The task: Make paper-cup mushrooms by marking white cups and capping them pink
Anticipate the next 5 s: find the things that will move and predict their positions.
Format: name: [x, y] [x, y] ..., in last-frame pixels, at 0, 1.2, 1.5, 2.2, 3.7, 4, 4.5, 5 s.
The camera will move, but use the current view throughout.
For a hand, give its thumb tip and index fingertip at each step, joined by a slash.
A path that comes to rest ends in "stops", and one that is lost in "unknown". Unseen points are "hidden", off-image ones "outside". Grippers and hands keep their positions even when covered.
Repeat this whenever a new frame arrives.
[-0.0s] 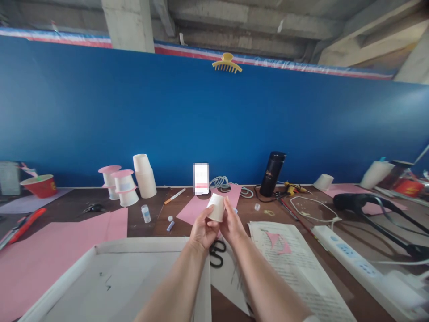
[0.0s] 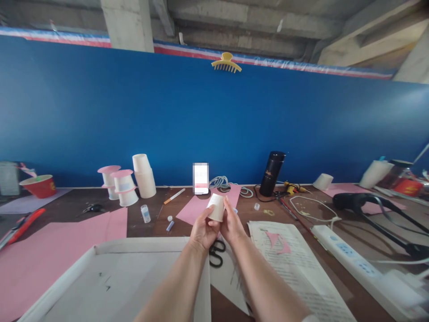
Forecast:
white paper cup: [216, 207] [228, 204] [214, 198] [207, 195] [212, 195] stops
left hand: [213, 207]/[213, 205] [236, 216]/[239, 215] [220, 208]/[222, 210] [211, 206]/[212, 208] [215, 209]/[218, 211] stops
right hand: [225, 197]/[217, 200] [239, 195]/[224, 198] [235, 197]/[231, 196] [227, 201]/[227, 200] [217, 206]/[217, 206] [218, 205]/[218, 205] stops

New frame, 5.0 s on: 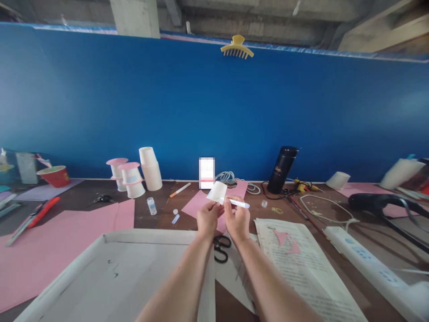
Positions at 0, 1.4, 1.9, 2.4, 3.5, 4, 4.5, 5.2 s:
white paper cup: [218, 191] [218, 193] [219, 193] [218, 192] [219, 193] [229, 196] [228, 195] [220, 193]
left hand: [221, 202]/[223, 205] [220, 200]/[221, 203] [219, 200]/[219, 203] [217, 200]/[217, 202] [214, 202]/[214, 202] [220, 204]/[220, 204] [225, 205]/[225, 204] [221, 202]/[222, 202]
right hand: [227, 200]/[225, 199] [231, 198]/[229, 199] [230, 199]/[229, 199] [231, 198]/[229, 198] [231, 198]/[229, 197] [238, 194]/[233, 195] unknown

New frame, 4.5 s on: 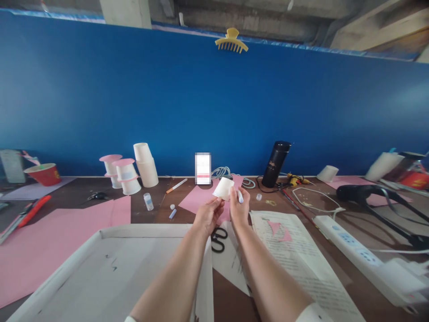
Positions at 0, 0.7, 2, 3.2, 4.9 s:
left hand: [221, 198]/[221, 198] [217, 195]/[218, 196] [213, 196]/[213, 196] [213, 196]/[212, 196] [219, 198]/[220, 197]

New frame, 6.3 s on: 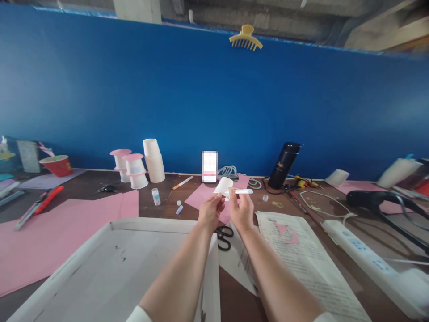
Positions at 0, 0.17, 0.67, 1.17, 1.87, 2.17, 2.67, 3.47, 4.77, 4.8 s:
white marker pen: [241, 191] [241, 191] [249, 199] [249, 196] [242, 192] [243, 192] [245, 190] [253, 197] [242, 192] [242, 192]
right hand: [232, 191]/[229, 190] [232, 191]/[230, 190] [242, 187]/[239, 188] [245, 188]/[243, 185] [231, 191]/[228, 189] [231, 191]/[228, 190] [234, 190]/[232, 191] [247, 187]/[246, 184] [232, 191]/[229, 189] [232, 191]/[230, 189]

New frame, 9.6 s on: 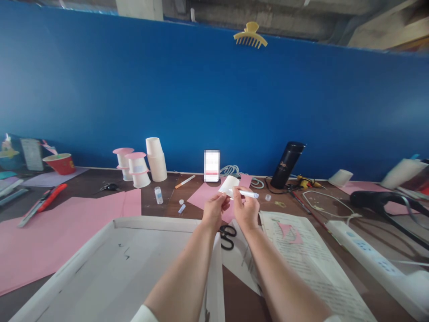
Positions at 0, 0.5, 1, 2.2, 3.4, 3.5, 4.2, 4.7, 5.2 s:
white paper cup: [229, 185] [227, 185] [226, 184] [242, 193] [221, 192] stops
white marker pen: [247, 193] [257, 193] [247, 195] hidden [243, 196] [244, 196] [242, 195] [246, 194] [245, 192]
left hand: [228, 192]/[227, 194] [225, 192]/[224, 194] [226, 192]/[227, 194] [242, 200]/[243, 203] [216, 190]/[218, 188] [217, 191]/[218, 189] [216, 190]/[217, 188] [214, 191]/[215, 192] [214, 190]/[215, 191]
right hand: [236, 189]/[234, 189] [246, 186]/[243, 185] [237, 189]/[233, 189] [252, 182]/[244, 187] [232, 192]/[230, 189] [231, 192]/[230, 190] [232, 191]/[231, 192] stops

